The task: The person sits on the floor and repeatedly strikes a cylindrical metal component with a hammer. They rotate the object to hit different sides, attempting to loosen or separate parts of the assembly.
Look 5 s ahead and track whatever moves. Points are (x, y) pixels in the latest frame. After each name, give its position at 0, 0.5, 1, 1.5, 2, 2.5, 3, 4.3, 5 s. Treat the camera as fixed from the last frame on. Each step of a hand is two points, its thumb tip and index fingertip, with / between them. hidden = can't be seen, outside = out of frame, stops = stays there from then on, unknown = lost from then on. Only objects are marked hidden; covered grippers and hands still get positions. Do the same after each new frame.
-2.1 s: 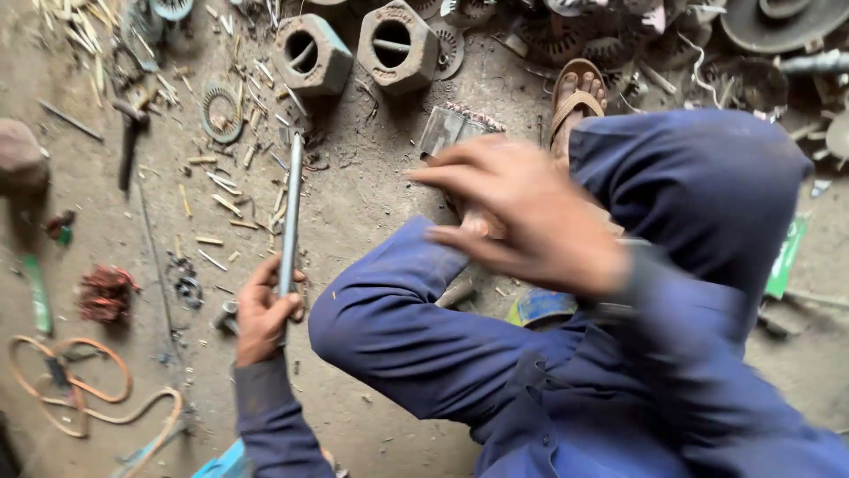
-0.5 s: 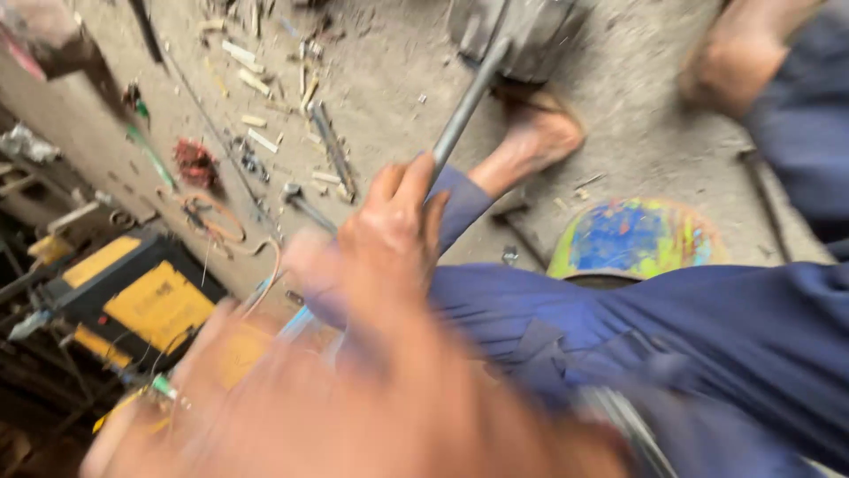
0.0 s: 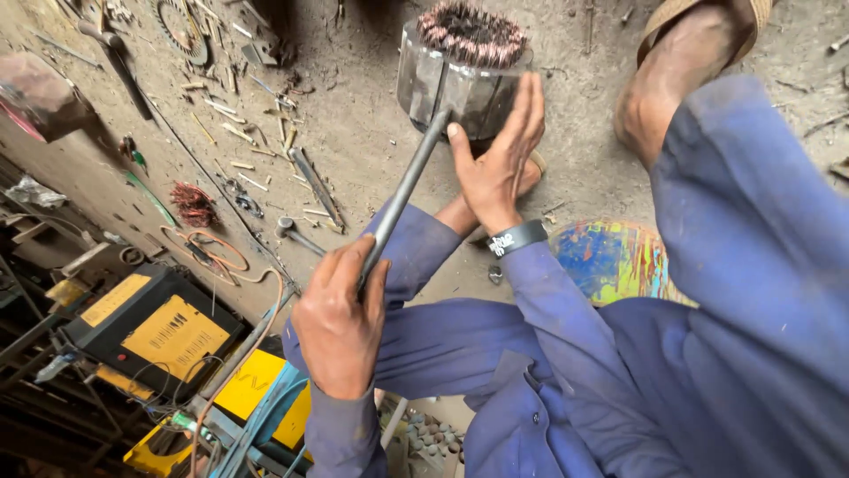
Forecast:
cylindrical motor stator with copper windings: (463, 73) (463, 82) (463, 79) (461, 79) (461, 79) (460, 80) (472, 50) (499, 13) (497, 49)
long steel rod chisel: (403, 193) (394, 210) (392, 202) (402, 196) (394, 190) (376, 191) (357, 163) (338, 228) (338, 228)
large steel hammer: (478, 263) (478, 263) (478, 263) (478, 263) (478, 263) (478, 263) (478, 263) hidden (418, 65)
left hand: (380, 263)/(366, 238) (367, 269)/(350, 247) (365, 261)/(346, 238) (382, 264)/(371, 244) (370, 260)/(358, 240) (349, 250)/(332, 230) (327, 210)/(322, 192) (450, 253)/(443, 249) (453, 113)/(459, 121)
right hand: (457, 130)/(528, 82) (469, 129)/(520, 84) (467, 122)/(517, 75) (465, 122)/(514, 75) (463, 124)/(512, 76) (465, 126)/(514, 79) (496, 93)/(547, 25) (512, 54)/outside (501, 104)/(548, 57)

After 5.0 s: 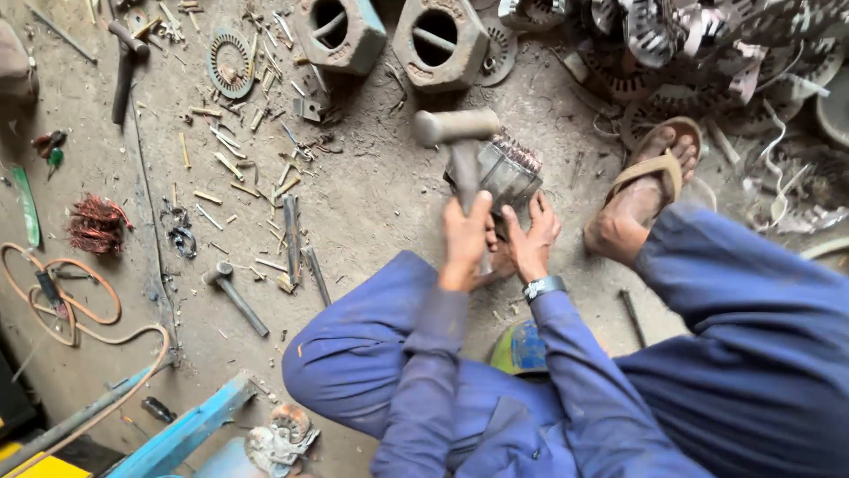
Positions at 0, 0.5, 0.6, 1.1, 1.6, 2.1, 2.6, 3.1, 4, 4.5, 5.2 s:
large steel hammer: (462, 159) (388, 193) (448, 164) (370, 188) outside (368, 138) (447, 173) (49, 459) (26, 334) (405, 143) (459, 159)
left hand: (493, 194)/(491, 202) (463, 186)/(454, 195) (486, 187)/(477, 198) (458, 193)/(444, 191) (180, 330)/(186, 294) (411, 210)/(401, 207) (476, 204)/(452, 194) (295, 407)/(275, 332) (134, 329)/(148, 266) (433, 243)/(427, 239) (496, 222)/(487, 222)
right hand: (501, 209)/(535, 190) (488, 207)/(532, 186) (488, 208)/(533, 184) (487, 218)/(534, 184) (473, 220)/(535, 168) (475, 219)/(536, 167) (479, 221)/(534, 171) (474, 224)/(534, 171) (501, 210)/(530, 191) (503, 205)/(533, 188) (519, 198)/(542, 185)

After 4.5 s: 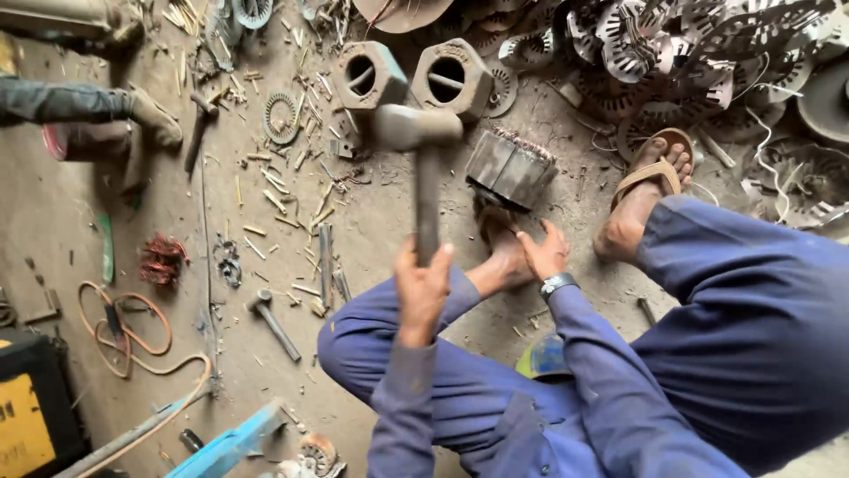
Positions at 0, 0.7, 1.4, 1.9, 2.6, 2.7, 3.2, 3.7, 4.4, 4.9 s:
cylindrical motor stator with copper windings: (511, 169) (511, 169) (492, 177) (496, 166) (538, 198) (540, 200) (530, 184) (530, 185) (529, 184) (518, 162)
large steel hammer: (423, 166) (466, 186) (506, 283) (513, 283) (506, 281) (506, 282) (482, 267) (93, 281) (164, 221) (408, 149)
left hand: (449, 251)/(444, 249) (510, 239)/(503, 241) (547, 265)/(550, 269) (544, 277)/(554, 278) (534, 282)/(547, 286) (527, 280)/(544, 286) (508, 281)/(494, 265) (340, 238)/(297, 220) (352, 231)/(330, 220) (432, 216)/(420, 206)
right hand: (517, 224)/(545, 209) (530, 216)/(553, 205) (510, 127)/(530, 95) (493, 187)/(509, 119) (541, 236)/(593, 184) (538, 243)/(592, 188) (507, 192)/(603, 179) (507, 196)/(594, 204) (507, 205)/(578, 211) (497, 175)/(574, 175)

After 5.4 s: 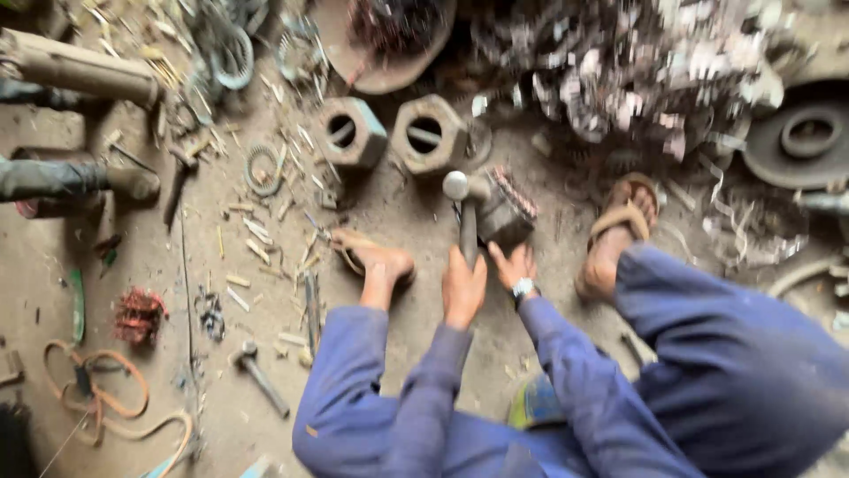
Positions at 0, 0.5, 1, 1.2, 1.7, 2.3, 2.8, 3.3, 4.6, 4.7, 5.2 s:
cylindrical motor stator with copper windings: (501, 210) (501, 196) (505, 199) (509, 199) (501, 198) (504, 210) (474, 205) (483, 235) (481, 232) (477, 226) (475, 224)
large steel hammer: (467, 215) (468, 310) (468, 316) (468, 318) (471, 331) (480, 340) (488, 348) (492, 357) (442, 220) (422, 212) (308, 235)
left hand: (484, 251)/(461, 242) (502, 319)/(491, 321) (506, 316)/(504, 320) (502, 316)/(503, 320) (496, 324)/(479, 323) (468, 191)/(488, 190) (459, 211)/(465, 208) (487, 281)/(453, 280) (468, 230)/(458, 235) (453, 250)/(445, 259) (409, 232)/(396, 234)
right hand: (478, 233)/(525, 215) (498, 180)/(546, 208) (493, 175)/(569, 226) (505, 183)/(573, 223) (511, 168)/(552, 183) (494, 175)/(524, 175) (487, 190)/(510, 176) (472, 234)/(539, 255) (457, 225)/(502, 230) (455, 224)/(486, 227) (461, 233)/(519, 235)

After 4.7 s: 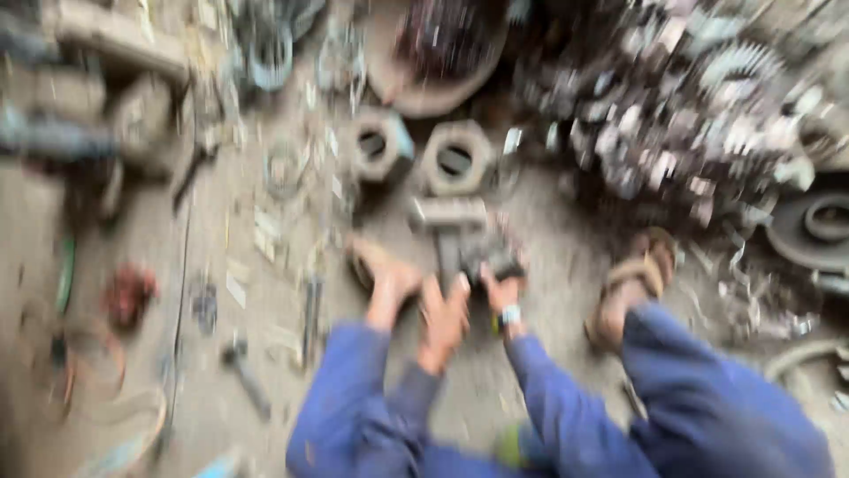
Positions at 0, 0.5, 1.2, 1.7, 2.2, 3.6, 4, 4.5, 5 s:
cylindrical motor stator with copper windings: (491, 255) (489, 252) (492, 254) (491, 249) (502, 261) (510, 286) (510, 292) (516, 307) (514, 285)
large steel hammer: (448, 239) (349, 255) (113, 292) (314, 233) (464, 231) (412, 317) (243, 418) (495, 318) (357, 361)
left hand: (469, 277)/(458, 284) (437, 259)/(422, 258) (321, 262)/(317, 254) (358, 301)/(351, 299) (481, 279)/(468, 273) (442, 362)/(433, 353) (373, 406)/(362, 398) (499, 348)/(482, 331) (396, 371)/(388, 368)
right hand: (471, 250)/(498, 256) (475, 260)/(530, 269) (475, 257)/(537, 278) (471, 254)/(537, 275) (479, 264)/(518, 294) (499, 333)/(486, 306) (506, 310)/(539, 314) (491, 317)/(494, 312) (480, 308)/(508, 315)

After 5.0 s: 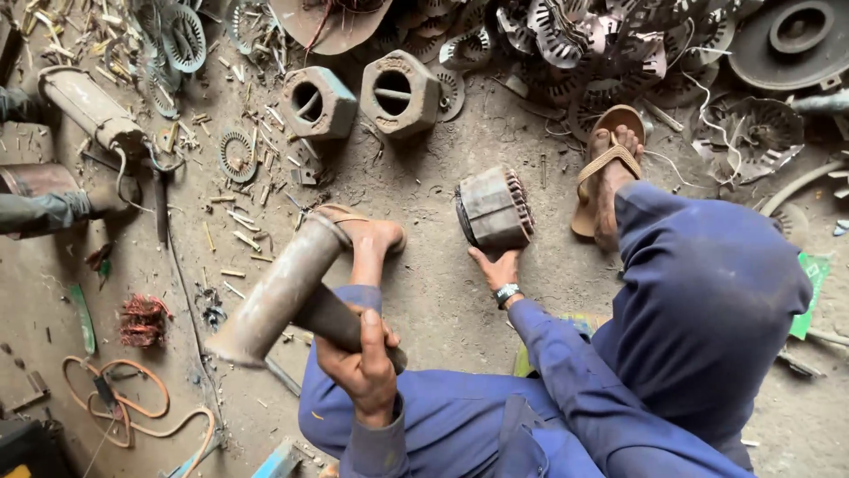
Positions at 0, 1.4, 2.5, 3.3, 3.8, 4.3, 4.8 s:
cylindrical motor stator with copper windings: (494, 210) (496, 213) (492, 207) (488, 208) (488, 205) (497, 209) (496, 189)
large steel hammer: (308, 305) (481, 202) (200, 229) (237, 145) (405, 168) (497, 169) (409, 253)
left hand: (369, 312)/(361, 312) (503, 227)/(493, 217) (334, 277)/(360, 254) (367, 226)/(383, 220) (433, 229)/(436, 238) (498, 210)/(497, 222) (433, 296)/(428, 305)
right hand: (464, 241)/(496, 242) (460, 229)/(494, 234) (460, 231)/(482, 252) (463, 227)/(485, 240) (462, 223)/(484, 239) (465, 222)/(468, 245) (472, 198)/(515, 217)

